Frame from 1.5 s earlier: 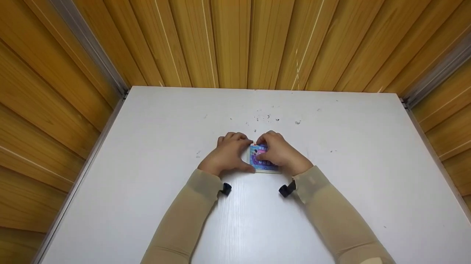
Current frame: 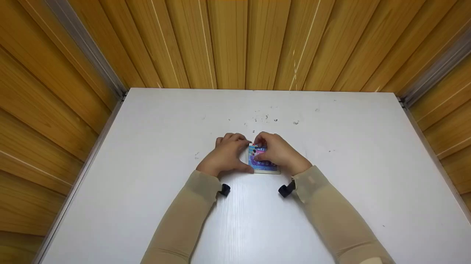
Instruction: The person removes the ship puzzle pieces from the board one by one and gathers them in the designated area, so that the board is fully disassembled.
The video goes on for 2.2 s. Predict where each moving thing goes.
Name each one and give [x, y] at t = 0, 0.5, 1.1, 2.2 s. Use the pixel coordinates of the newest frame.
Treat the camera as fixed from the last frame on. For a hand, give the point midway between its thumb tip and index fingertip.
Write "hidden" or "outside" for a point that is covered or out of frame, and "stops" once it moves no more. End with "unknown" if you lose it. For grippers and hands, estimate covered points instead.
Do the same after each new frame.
light blue corner puzzle piece with black mark: [253, 149] [252, 149] [253, 148] [294, 121]
right hand: [259, 154] [258, 153] [260, 151] [301, 123]

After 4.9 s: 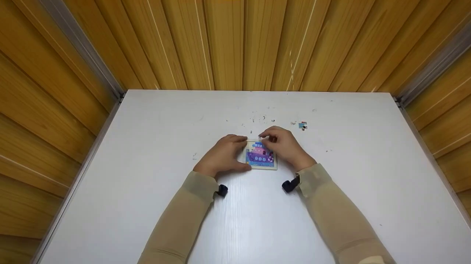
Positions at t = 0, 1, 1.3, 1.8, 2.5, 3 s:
blue puzzle piece with ship cabin windows: [258, 145] [259, 146] [259, 145] [259, 145] [260, 138] [273, 131]
right hand: [265, 141] [257, 150] [258, 147] [260, 146] [264, 139] [277, 133]

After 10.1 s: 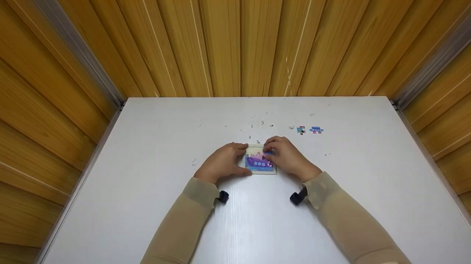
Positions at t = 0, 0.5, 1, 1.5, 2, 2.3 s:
sky-blue corner puzzle piece: [268, 151] [268, 151] [268, 151] [269, 149] [279, 140] [292, 133]
right hand: [268, 157] [268, 157] [267, 157] [270, 152] [282, 140] [296, 132]

